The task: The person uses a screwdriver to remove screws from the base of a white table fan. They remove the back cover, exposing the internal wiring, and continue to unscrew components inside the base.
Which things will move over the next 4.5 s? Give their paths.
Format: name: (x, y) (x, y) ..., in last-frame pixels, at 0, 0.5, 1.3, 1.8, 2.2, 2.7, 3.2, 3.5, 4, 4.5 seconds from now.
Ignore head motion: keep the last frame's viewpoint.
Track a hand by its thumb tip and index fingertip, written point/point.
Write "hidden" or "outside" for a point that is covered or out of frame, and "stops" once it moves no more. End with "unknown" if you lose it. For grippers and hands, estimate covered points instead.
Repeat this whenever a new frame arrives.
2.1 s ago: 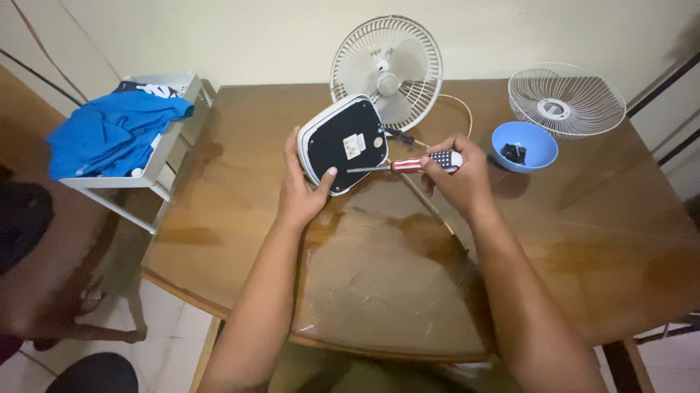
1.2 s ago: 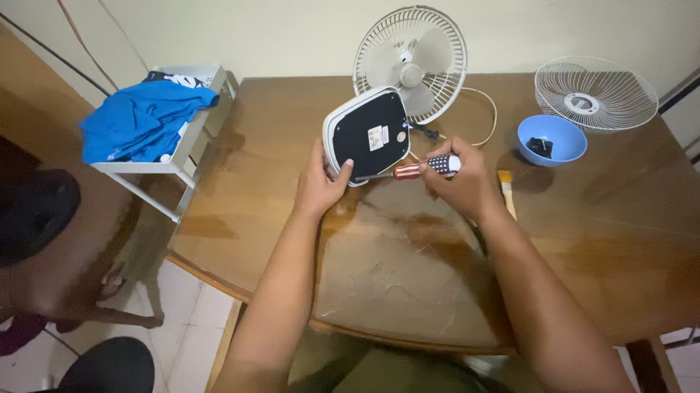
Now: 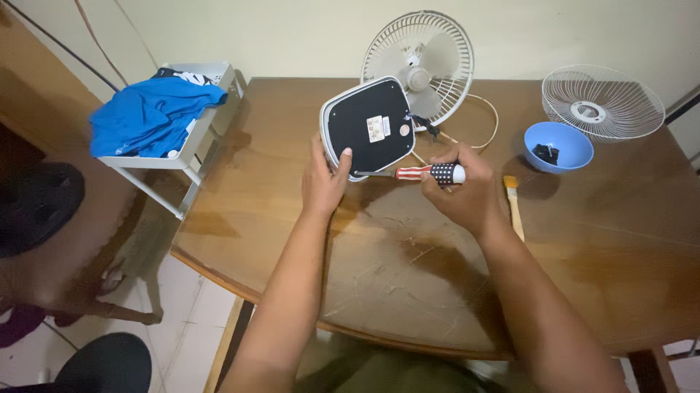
stars-and-stripes screwdriver: (413, 174) (401, 179) (397, 184) (391, 184) (397, 179) (402, 175) (402, 177) (400, 181) (407, 187) (414, 191)
left hand: (348, 150)/(325, 126) (352, 148)/(325, 125) (347, 148)/(322, 130) (346, 150)/(322, 134) (347, 148)/(320, 129) (347, 147)/(321, 129) (347, 149)/(320, 131) (347, 148)/(318, 129) (353, 159)/(323, 137) (356, 163)/(339, 141)
right hand: (422, 172)/(439, 165) (392, 177)/(432, 184) (395, 191)/(406, 176) (393, 200)/(395, 177) (395, 185)/(414, 172) (411, 178)/(430, 172) (405, 178)/(433, 183) (401, 187)/(416, 161) (414, 196)/(416, 179) (426, 197)/(437, 192)

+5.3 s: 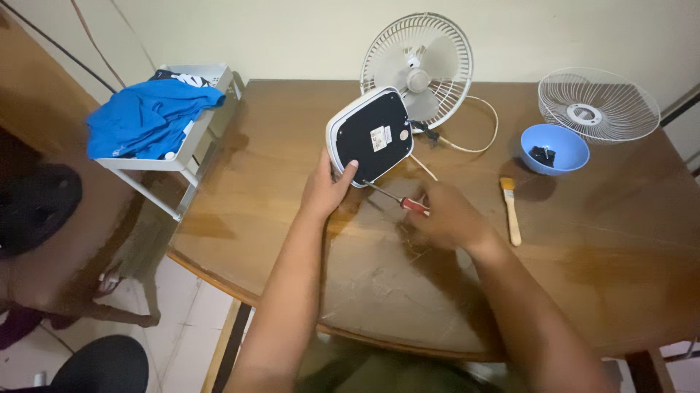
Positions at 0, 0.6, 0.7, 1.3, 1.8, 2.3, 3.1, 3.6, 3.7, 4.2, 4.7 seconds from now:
left hand: (356, 163)/(338, 138) (356, 166)/(336, 144) (358, 164)/(340, 143) (349, 167)/(351, 158) (359, 175)/(365, 168) (358, 182)/(362, 173) (360, 181)/(356, 183) (357, 179)/(351, 179) (357, 180)/(348, 178) (362, 182)/(347, 183) (353, 182)/(343, 177)

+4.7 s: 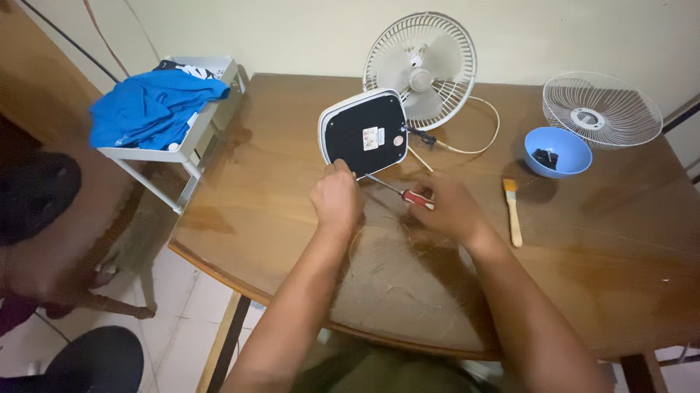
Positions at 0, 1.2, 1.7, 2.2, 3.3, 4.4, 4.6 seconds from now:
left hand: (353, 178)/(343, 173) (353, 172)/(344, 178) (353, 174)/(344, 177) (355, 176)/(341, 176) (352, 173)/(343, 177) (367, 175)/(354, 182) (376, 181)/(366, 182)

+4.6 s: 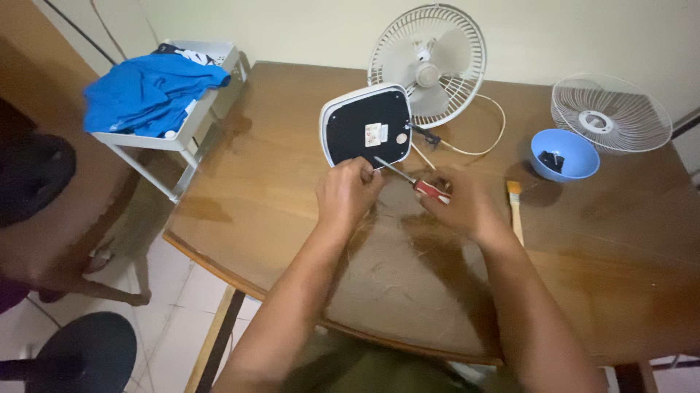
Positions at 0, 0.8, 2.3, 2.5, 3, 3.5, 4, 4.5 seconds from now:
stars-and-stripes screwdriver: (425, 189) (609, 119) (527, 127) (481, 152) (463, 159) (439, 132) (460, 135) (460, 135)
black base cover with label: (367, 131) (383, 119) (383, 119) (383, 119) (384, 113) (378, 114) (377, 115) (377, 121)
left hand: (378, 176)/(368, 178) (508, 152)/(504, 143) (449, 138)/(452, 130) (406, 122)/(409, 114) (376, 127)/(373, 106) (366, 128)/(362, 99) stops
right hand: (420, 198)/(426, 187) (555, 141)/(569, 143) (474, 166)/(483, 156) (448, 185)/(455, 175) (454, 188)/(458, 178) (429, 169)/(437, 159) (406, 147)/(408, 136) (408, 142)/(409, 133)

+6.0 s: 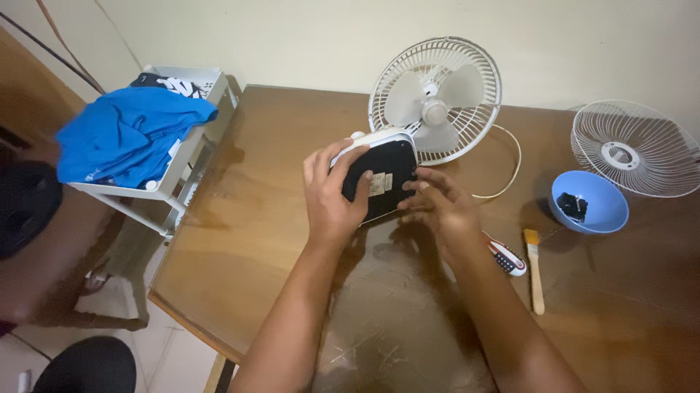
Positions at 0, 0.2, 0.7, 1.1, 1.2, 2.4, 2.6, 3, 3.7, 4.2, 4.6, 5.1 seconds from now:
black base cover with label: (381, 181) (382, 180) (382, 182) (381, 177) (381, 177) (387, 190) (398, 192) (430, 176) (476, 181) (563, 181) (637, 203) (655, 225)
left hand: (367, 173)/(363, 148) (368, 174)/(363, 149) (369, 176)/(365, 149) (371, 177)/(366, 149) (371, 176)/(364, 149) (377, 181)/(362, 146) (383, 181)/(365, 148) (401, 188)/(372, 151) (442, 177)/(437, 157) (526, 168)/(509, 131) (578, 188)/(562, 175) (561, 224)/(572, 214)
right hand: (422, 184)/(418, 171) (422, 186)/(420, 175) (413, 177)/(418, 170) (397, 180)/(411, 164) (405, 180)/(419, 161) (421, 180)/(429, 167) (436, 184)/(435, 179) (480, 163)/(480, 156) (510, 180)/(510, 157) (594, 180)/(599, 160) (683, 187)/(677, 192) outside

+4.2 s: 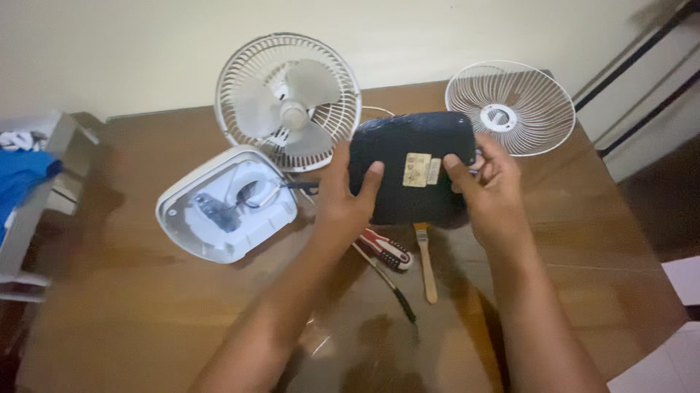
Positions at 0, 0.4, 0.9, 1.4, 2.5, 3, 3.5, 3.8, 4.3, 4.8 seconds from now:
black base cover with label: (412, 169) (495, 171) (524, 185) (528, 208) (513, 209) stops
left hand: (382, 161)/(359, 126) (441, 168)/(431, 156) (442, 204)/(449, 192) (428, 190)/(429, 181) (429, 186)/(428, 183) (356, 203)/(354, 199) (252, 208)/(235, 181) (237, 196)/(237, 159) (213, 183)/(218, 164) (205, 186)/(207, 172)
right hand: (446, 160)/(449, 138) (538, 144)/(536, 149) (570, 153)/(573, 157) (559, 179)/(567, 180) (478, 162)/(490, 164) (401, 197)/(413, 195) (335, 224)/(340, 212) (291, 200)/(293, 172) (307, 196)/(312, 189) (296, 197)/(305, 189)

